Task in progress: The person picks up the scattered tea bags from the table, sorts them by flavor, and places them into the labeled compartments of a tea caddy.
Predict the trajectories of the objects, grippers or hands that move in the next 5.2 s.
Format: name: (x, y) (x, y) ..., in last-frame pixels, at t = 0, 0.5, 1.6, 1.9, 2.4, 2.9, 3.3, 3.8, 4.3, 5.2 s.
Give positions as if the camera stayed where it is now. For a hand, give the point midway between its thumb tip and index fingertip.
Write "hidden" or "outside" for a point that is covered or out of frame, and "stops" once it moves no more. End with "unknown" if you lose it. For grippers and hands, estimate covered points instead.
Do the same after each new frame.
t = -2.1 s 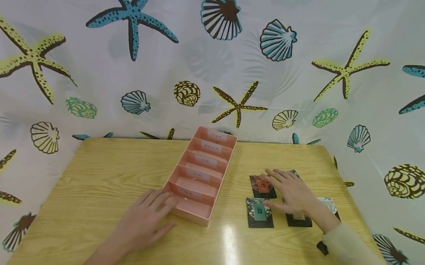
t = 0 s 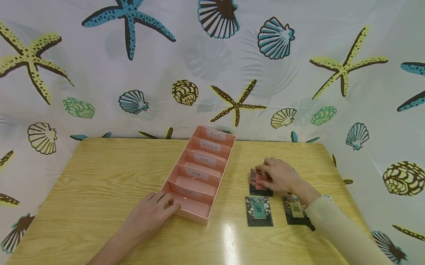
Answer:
dark tea bag with red label: (261, 183) (262, 183) (245, 173) (235, 171) (220, 172) (208, 174) (201, 178) (198, 183) stops
right hand: (242, 171) (242, 170) (232, 169) (225, 167) (212, 167) (201, 167) (193, 171) (188, 175) (189, 172) (218, 179)

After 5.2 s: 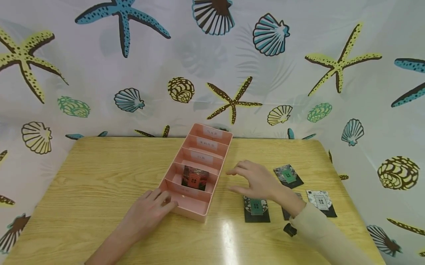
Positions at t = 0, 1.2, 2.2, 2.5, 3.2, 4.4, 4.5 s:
floral tea bag with teal label: (256, 208) (256, 206) (253, 202) (251, 194) (242, 169) (218, 145) (217, 144)
right hand: (215, 177) (234, 196) (233, 185) (232, 181) (226, 162) (204, 137) (203, 136)

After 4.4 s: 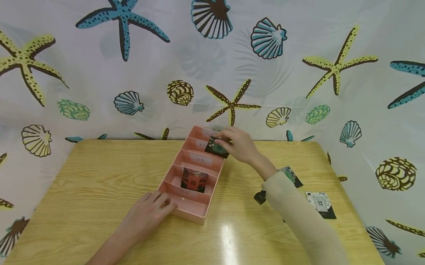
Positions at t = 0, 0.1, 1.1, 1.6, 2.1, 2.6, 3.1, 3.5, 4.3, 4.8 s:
right hand: (204, 139) (202, 138) (195, 145) (198, 143) (209, 146) (224, 154) (243, 159) (255, 161) (270, 159) (272, 165)

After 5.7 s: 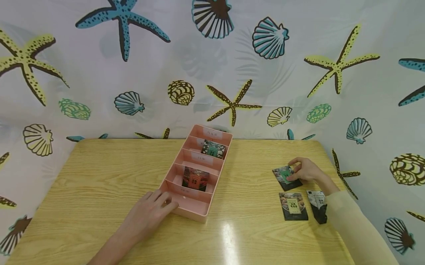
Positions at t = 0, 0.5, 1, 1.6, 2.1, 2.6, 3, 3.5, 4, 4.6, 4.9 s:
dark tea bag with green label: (287, 177) (286, 178) (284, 179) (280, 178) (269, 175) (253, 179) (235, 181) (214, 188) (194, 193) (193, 194) (196, 202)
right hand: (269, 167) (268, 168) (269, 168) (265, 165) (258, 164) (246, 168) (231, 172) (213, 179) (196, 183) (193, 184) (197, 182)

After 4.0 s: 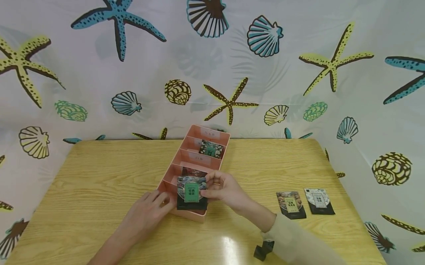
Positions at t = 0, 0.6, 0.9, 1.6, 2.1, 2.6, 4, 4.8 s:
dark tea bag with green label: (192, 193) (191, 194) (194, 202) stops
right hand: (194, 182) (191, 184) (195, 181) (226, 175) (250, 174) (281, 172) (306, 185) (300, 187)

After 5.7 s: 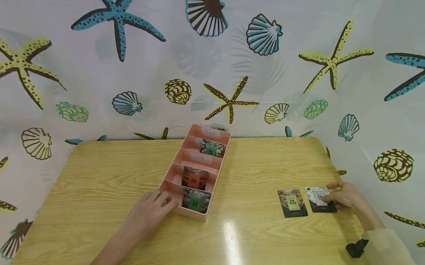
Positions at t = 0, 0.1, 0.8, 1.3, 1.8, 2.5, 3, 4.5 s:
white and black tea bag: (321, 199) (320, 199) (314, 187) (300, 173) (282, 162) (260, 148) (237, 149) (207, 161)
right hand: (302, 185) (302, 184) (298, 174) (286, 163) (271, 156) (253, 146) (233, 146) (202, 152)

